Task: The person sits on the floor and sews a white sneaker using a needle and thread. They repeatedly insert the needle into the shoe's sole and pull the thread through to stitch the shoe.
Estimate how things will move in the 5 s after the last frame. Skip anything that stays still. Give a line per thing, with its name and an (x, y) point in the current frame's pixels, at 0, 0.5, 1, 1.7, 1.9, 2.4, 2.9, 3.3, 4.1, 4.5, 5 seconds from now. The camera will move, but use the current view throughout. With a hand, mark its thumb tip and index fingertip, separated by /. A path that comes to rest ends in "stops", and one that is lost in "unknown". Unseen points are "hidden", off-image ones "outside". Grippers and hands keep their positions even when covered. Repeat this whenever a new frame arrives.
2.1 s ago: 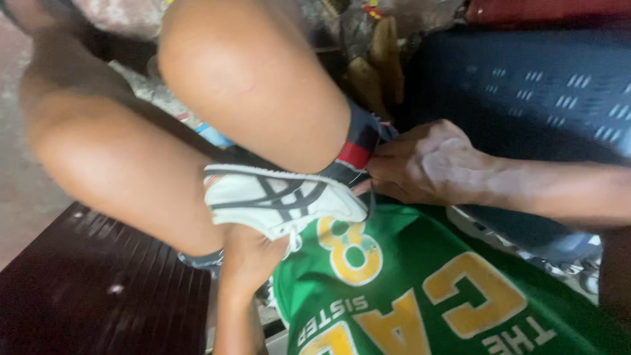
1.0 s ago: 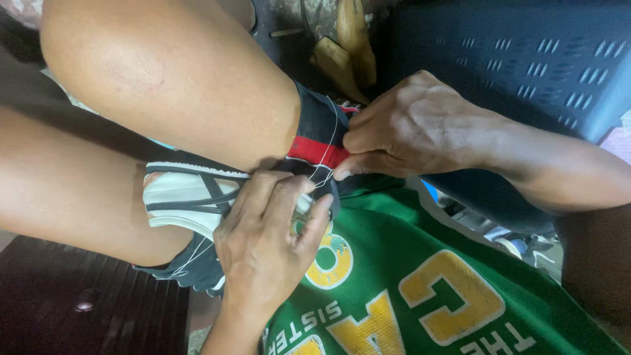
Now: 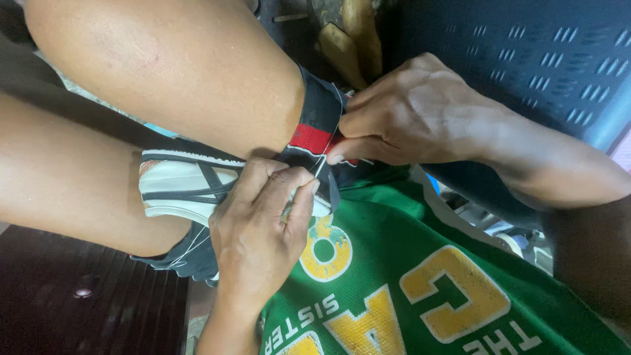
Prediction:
white sneaker with dark stripes: (215, 188) (217, 188) (222, 188) (224, 200) (221, 203) (216, 198) (220, 205) (214, 203) (220, 202) (214, 201) (233, 194)
sewing needle with handle: hidden hidden hidden (329, 211) (337, 207) (338, 203) (355, 197) (380, 195) (350, 199) (340, 201) (333, 203)
white thread: (321, 165) (318, 166) (326, 159) (313, 165) (309, 165) (315, 153) (333, 145) (329, 224) (306, 162) (295, 172) (294, 167)
left hand: (313, 184)/(305, 177) (300, 177)/(292, 173) (314, 177)/(303, 170) (266, 252)/(248, 227) (270, 252)/(256, 226) (262, 233)/(257, 213) (320, 244)/(305, 191) (303, 232)/(282, 190) (329, 237)/(274, 165) (327, 230)/(265, 154) (263, 243)/(242, 226)
right hand: (334, 161)/(371, 133) (332, 167)/(353, 141) (336, 184)/(354, 153) (329, 218)/(316, 204) (328, 220)/(323, 213) (339, 218)/(333, 209) (345, 229)/(347, 225) (345, 243)/(342, 236) (360, 95)/(363, 94) (368, 179)/(342, 149) (336, 217)/(303, 182)

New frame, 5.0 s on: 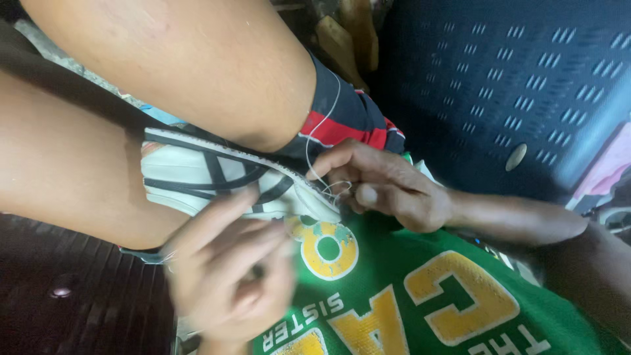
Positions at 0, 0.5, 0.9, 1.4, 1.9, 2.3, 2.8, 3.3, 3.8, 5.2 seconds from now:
white sneaker with dark stripes: (242, 179) (245, 188) (246, 190) (235, 199) (243, 208) (241, 212) (236, 211) (231, 204) (241, 211) (211, 220)
sewing needle with handle: (345, 193) (346, 188) (347, 184) (340, 189) (346, 192) (350, 192) (361, 194) (340, 191) (390, 141) hidden
white thread: (311, 153) (323, 152) (313, 155) (134, 248) (338, 152) (339, 149) (332, 152) (343, 115) (351, 177) (312, 159)
left hand: (272, 231)/(255, 210) (224, 237)/(208, 243) (197, 252)/(193, 249) (28, 272)/(39, 302) (248, 236)/(241, 223) (256, 237)/(255, 220) (247, 229)/(243, 212) (237, 224)/(230, 221) (247, 243)/(247, 222) (283, 273)/(246, 214)
right hand: (348, 207)/(313, 171) (328, 212)/(309, 165) (331, 214)/(310, 168) (325, 218)/(302, 183) (329, 222)/(307, 186) (332, 221)/(312, 188) (375, 230)/(335, 160) (332, 216)/(332, 186) (369, 158)/(383, 178) (355, 159)/(330, 137)

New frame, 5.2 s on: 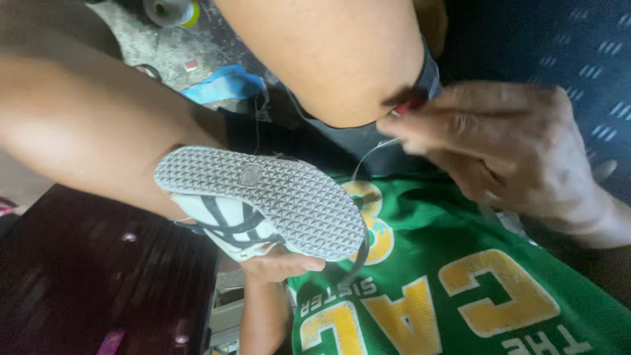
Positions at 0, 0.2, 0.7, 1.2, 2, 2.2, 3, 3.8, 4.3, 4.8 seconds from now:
white sneaker with dark stripes: (258, 202) (261, 204) (248, 205) (255, 200) (266, 193) (269, 189) (268, 187) (263, 176) (252, 170) (278, 156)
sewing needle with handle: hidden hidden (335, 212) (342, 193) (375, 176) hidden hidden hidden hidden hidden
white thread: (367, 156) (377, 147) (377, 147) (377, 147) (377, 147) (377, 147) (377, 147) (377, 147) (377, 147) (196, 217)
left hand: (321, 260)/(291, 200) (319, 266)/(283, 201) (317, 263)/(286, 207) (332, 241)/(308, 203) (342, 204)/(320, 189) (351, 204)/(320, 185) (348, 190)/(330, 176) (339, 191)/(321, 174) (329, 182)/(310, 164) (153, 235)/(154, 236)
right hand: (415, 161)/(392, 137) (386, 241)/(353, 218) (375, 257)/(327, 237) (389, 228)/(332, 215) (392, 208)/(369, 191) (391, 211)/(367, 189) (387, 204)/(362, 177) (373, 189)/(366, 169) (359, 187)/(356, 170) (383, 173)/(366, 166)

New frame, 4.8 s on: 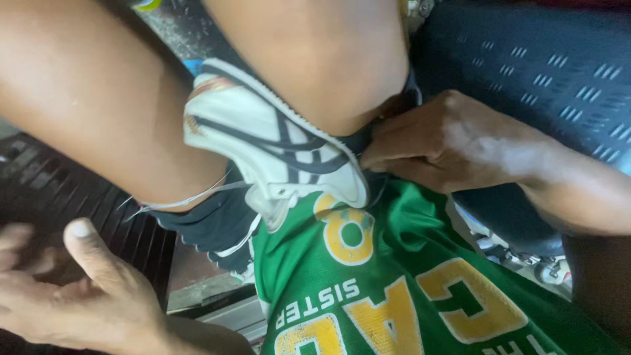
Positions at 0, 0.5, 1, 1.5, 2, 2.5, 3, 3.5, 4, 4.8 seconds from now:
white sneaker with dark stripes: (274, 146) (281, 144) (271, 151) (270, 167) (264, 168) (266, 165) (265, 156) (301, 139) (289, 133) (278, 151)
sewing needle with handle: hidden hidden (352, 162) (358, 157) (362, 159) (366, 161) (370, 162) (390, 158) (430, 177) hidden
white thread: (192, 197) (227, 211) (194, 198) (211, 182) (416, 111) (443, 83) (397, 131) (409, 133) (454, 100) (440, 175)
left hand: (118, 225)/(115, 228) (221, 205)/(211, 204) (283, 181)/(277, 172) (293, 183)/(286, 160) (296, 180)/(287, 163) (292, 192)/(289, 166) (292, 206)/(288, 194) (379, 188)/(358, 162) (358, 178)/(362, 160) (343, 197)/(359, 153)
right hand: (381, 169)/(366, 161) (398, 171)/(373, 162) (394, 168)/(366, 166) (388, 179)/(363, 173) (384, 183)/(359, 165) (384, 182)/(393, 166) (386, 164)/(414, 141) (402, 159)/(436, 139) (407, 216)/(397, 154) (430, 202)/(428, 206)

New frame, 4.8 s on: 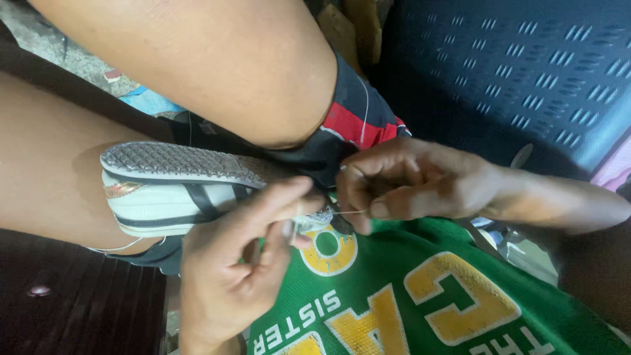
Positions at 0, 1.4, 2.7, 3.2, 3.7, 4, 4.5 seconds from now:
white sneaker with dark stripes: (205, 190) (216, 174) (218, 186) (225, 190) (227, 198) (218, 193) (224, 192)
sewing needle with handle: hidden hidden (336, 190) (338, 188) (377, 177) hidden hidden
white thread: (347, 212) (307, 188) (117, 244) (284, 151) (283, 163) (329, 121) (318, 174)
left hand: (290, 222)/(293, 178) (337, 229)/(292, 138) (3, 276)/(9, 284) (251, 224)/(240, 212) (251, 227)/(239, 211) (249, 224)/(240, 208) (238, 232)/(235, 216)
right hand: (380, 217)/(378, 223) (355, 207)/(320, 178) (314, 225)/(292, 169) (317, 226)/(292, 168) (372, 210)/(337, 122) (322, 248)/(269, 172) (350, 172)/(331, 163)

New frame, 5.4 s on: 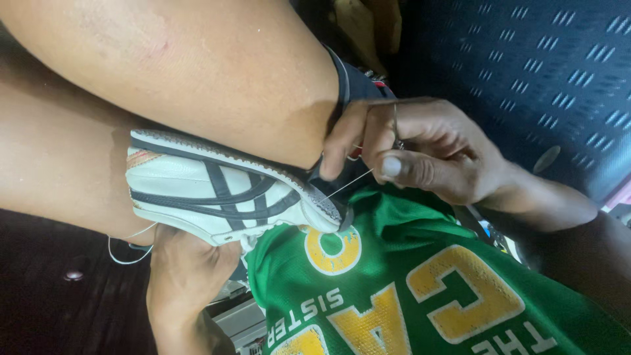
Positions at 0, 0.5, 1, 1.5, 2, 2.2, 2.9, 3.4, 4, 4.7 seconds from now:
white sneaker with dark stripes: (227, 192) (229, 206) (222, 198) (215, 217) (206, 229) (204, 228) (225, 204) (222, 199) (216, 184) (242, 183)
sewing needle with handle: (395, 126) (353, 157) (319, 182) (304, 209) (292, 229) (292, 231) hidden hidden hidden hidden
white thread: (350, 183) (348, 132) (309, 216) (338, 178) (311, 143) (311, 143) (311, 143) (311, 143) (311, 143) (137, 245)
left hand: (242, 228)/(242, 211) (263, 247)/(259, 226) (297, 260)/(275, 222) (277, 272)/(225, 209) (266, 286)/(211, 207) (268, 284)/(210, 205) (307, 234)/(270, 200) (313, 223)/(282, 204) (313, 205)/(280, 183) (102, 270)/(87, 257)
right hand: (380, 168)/(393, 185) (319, 218)/(330, 231) (322, 198)/(324, 222) (372, 147)/(351, 123) (340, 270)/(292, 259) (337, 275)/(286, 262) (356, 220)/(315, 203) (358, 213)/(321, 199) (330, 216)/(319, 188) (347, 184)/(334, 176)

